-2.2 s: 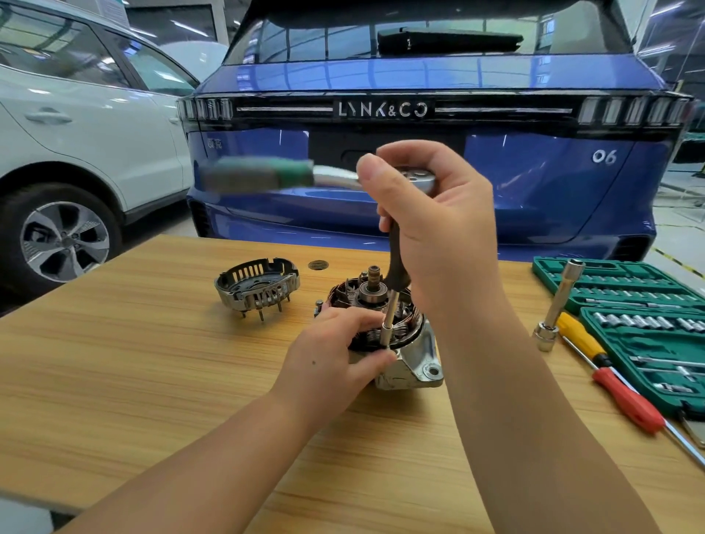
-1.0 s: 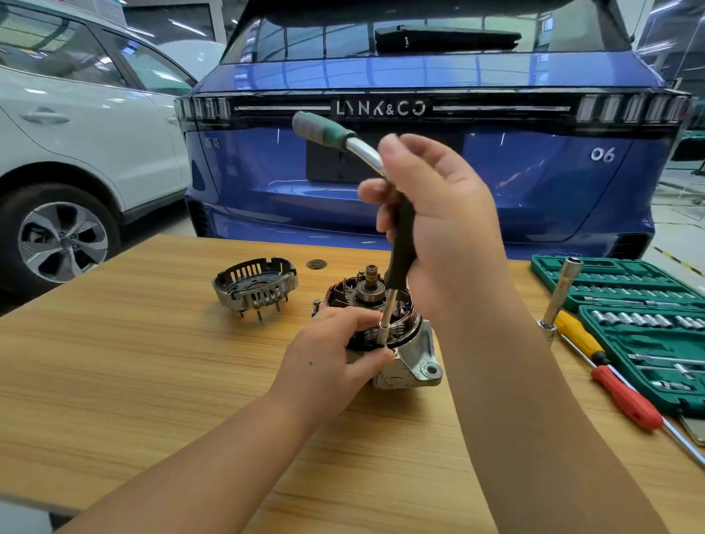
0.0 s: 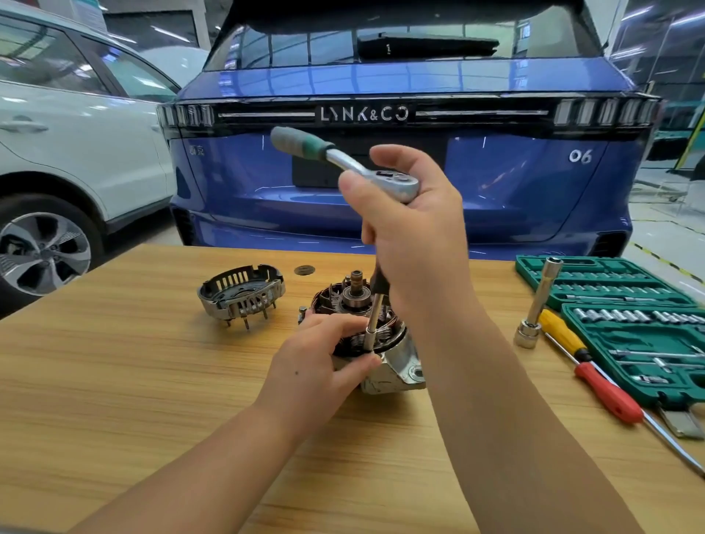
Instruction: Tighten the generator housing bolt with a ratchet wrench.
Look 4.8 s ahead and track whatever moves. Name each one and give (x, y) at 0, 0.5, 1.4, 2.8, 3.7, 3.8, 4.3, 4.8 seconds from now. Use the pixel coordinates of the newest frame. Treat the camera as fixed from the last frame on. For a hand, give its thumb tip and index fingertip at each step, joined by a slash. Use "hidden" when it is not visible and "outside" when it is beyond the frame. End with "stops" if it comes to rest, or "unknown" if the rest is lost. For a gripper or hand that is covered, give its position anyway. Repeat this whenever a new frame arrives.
green-handled ratchet wrench with socket extension: (388, 184) (403, 190) (382, 199) (399, 190) (389, 184) (383, 186) (351, 186) (345, 191)
right hand: (352, 176)/(372, 159) (365, 191)/(365, 184) (366, 179)/(392, 179) (363, 184)/(361, 171) (354, 175)/(365, 165) (345, 178)/(354, 176) (318, 183)/(335, 183) (338, 144)/(327, 179)

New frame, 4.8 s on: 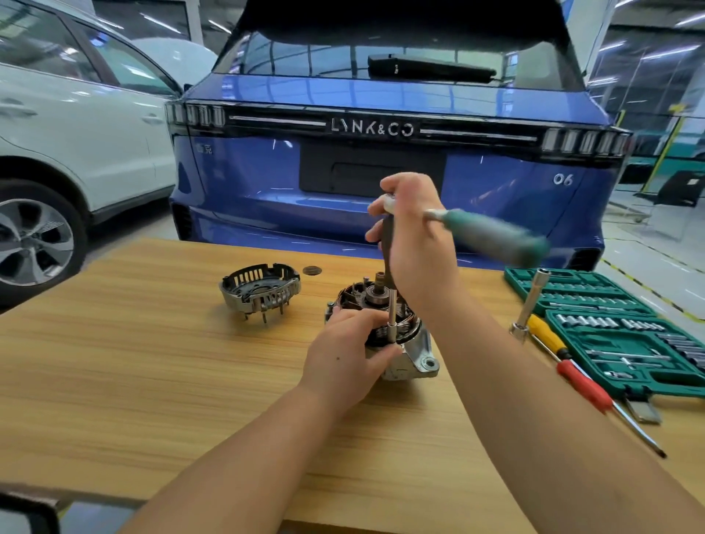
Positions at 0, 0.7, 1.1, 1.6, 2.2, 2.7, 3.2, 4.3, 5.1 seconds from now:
green-handled ratchet wrench with socket extension: (394, 206) (428, 212) (418, 202) (426, 204) (406, 198) (413, 202) (407, 201) (415, 212) (379, 222)
right hand: (397, 170)/(377, 195) (397, 185)/(384, 202) (421, 195)/(403, 193) (417, 193)/(408, 203) (403, 185)/(392, 187) (413, 198)/(414, 192) (413, 196)/(435, 195) (382, 190)/(379, 207) (368, 230)/(367, 191)

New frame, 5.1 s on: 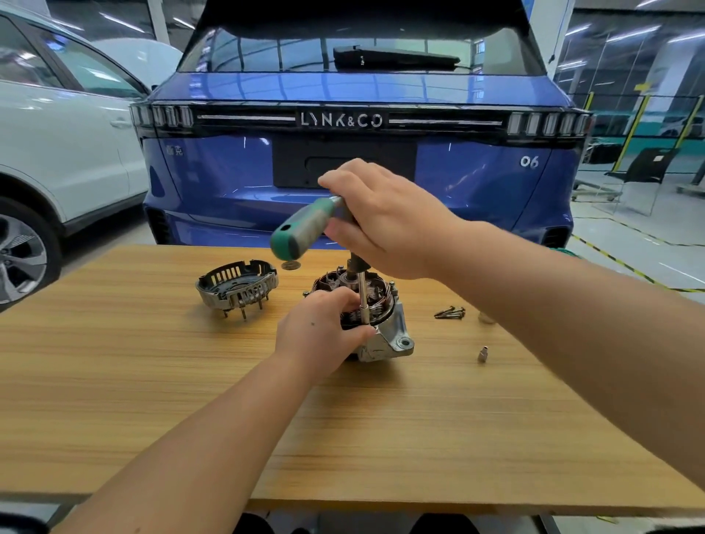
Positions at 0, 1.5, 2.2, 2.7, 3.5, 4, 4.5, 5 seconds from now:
green-handled ratchet wrench with socket extension: (339, 208) (358, 198) (370, 193) (385, 188) (412, 186) (373, 194) (381, 185) (392, 185)
left hand: (374, 324)/(360, 302) (375, 325)/(361, 298) (376, 326)/(363, 288) (372, 321)/(374, 286) (381, 312)/(379, 287) stops
right hand: (328, 216)/(326, 179) (358, 215)/(333, 188) (365, 168)/(368, 164) (363, 209)/(369, 188) (375, 186)/(375, 191) (383, 195)/(352, 165) (359, 201)/(364, 157) (360, 187)/(362, 198)

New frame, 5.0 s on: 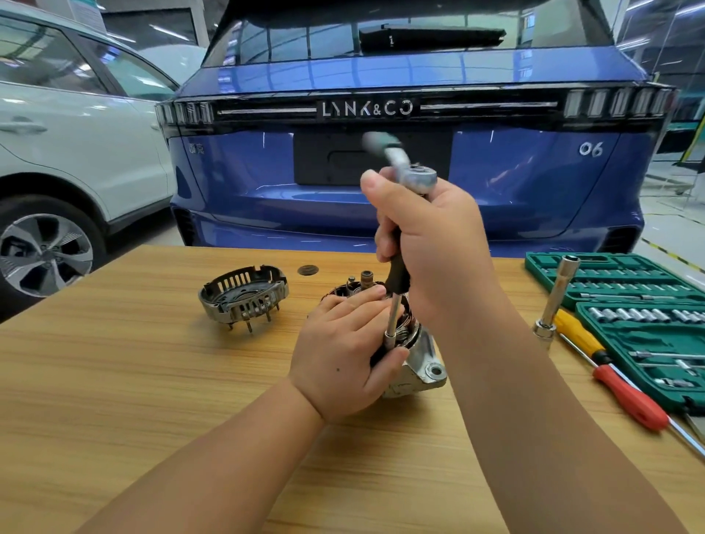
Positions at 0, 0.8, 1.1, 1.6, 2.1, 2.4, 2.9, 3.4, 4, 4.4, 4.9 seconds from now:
green-handled ratchet wrench with socket extension: (415, 178) (432, 178) (371, 192) (410, 176) (394, 186) (402, 177) (385, 189) (388, 191) (428, 179) (398, 183) (392, 194)
left hand: (401, 340)/(395, 311) (402, 340)/(398, 306) (401, 338)/(389, 324) (401, 339)/(397, 307) (402, 340)/(397, 308) (401, 340)/(397, 311) (402, 340)/(397, 325) (403, 340)/(393, 328) (403, 352)/(400, 307) (395, 360)/(403, 312) (406, 355)/(406, 302)
right hand: (371, 181)/(375, 196) (385, 179)/(389, 186) (352, 210)/(347, 149) (368, 188)/(368, 171) (401, 169)/(368, 152) (364, 191)/(367, 170) (385, 174)/(364, 156) (359, 211)/(356, 154) (382, 183)/(380, 188) (363, 227)/(360, 183) (388, 179)/(363, 162)

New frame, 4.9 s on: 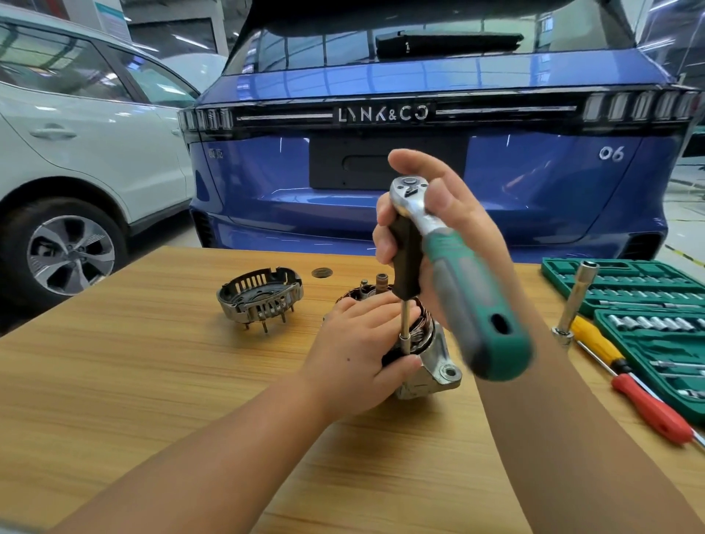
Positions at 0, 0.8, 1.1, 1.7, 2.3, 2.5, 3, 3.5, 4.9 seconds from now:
green-handled ratchet wrench with socket extension: (411, 198) (422, 198) (418, 189) (409, 197) (416, 195) (412, 196) (415, 192) (436, 186) (417, 196)
left hand: (421, 358)/(422, 305) (419, 355)/(416, 315) (421, 356)/(418, 325) (419, 351)/(414, 340) (419, 352)/(415, 320) (422, 350)/(422, 317) (418, 354)/(410, 325) stops
right hand: (408, 184)/(383, 167) (450, 192)/(386, 162) (381, 188)/(378, 195) (414, 210)/(379, 167) (381, 210)/(385, 154) (415, 199)/(383, 159) (378, 208)/(388, 142) (395, 181)/(396, 199) (427, 193)/(380, 158)

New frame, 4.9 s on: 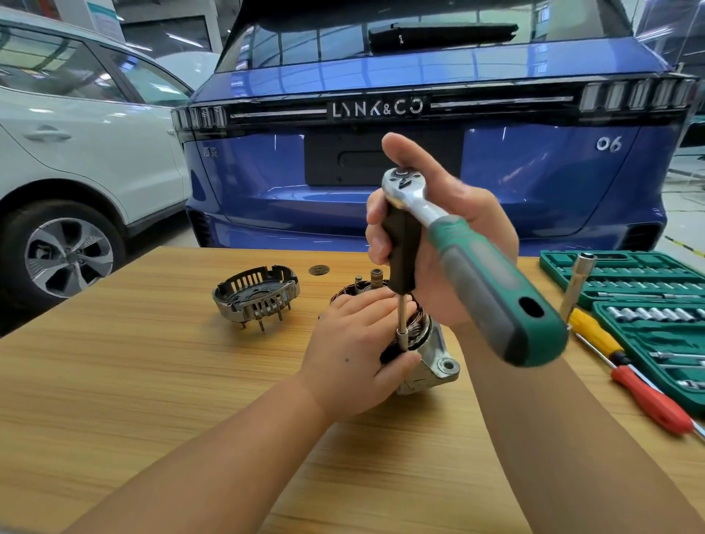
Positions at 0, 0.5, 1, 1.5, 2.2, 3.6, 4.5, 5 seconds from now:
green-handled ratchet wrench with socket extension: (405, 188) (406, 183) (411, 188) (407, 186) (420, 179) (412, 181) (413, 179) (402, 188)
left hand: (415, 348)/(408, 316) (415, 348)/(406, 321) (414, 347)/(412, 312) (415, 347)/(409, 313) (416, 347)/(409, 314) (416, 348)/(413, 316) (416, 348)/(411, 317) (418, 348)/(408, 335)
right hand: (415, 185)/(368, 150) (371, 211)/(374, 155) (399, 176)/(372, 165) (371, 208)/(376, 146) (377, 208)/(371, 170) (374, 187)/(379, 174) (372, 185)/(375, 194) (392, 208)/(372, 146)

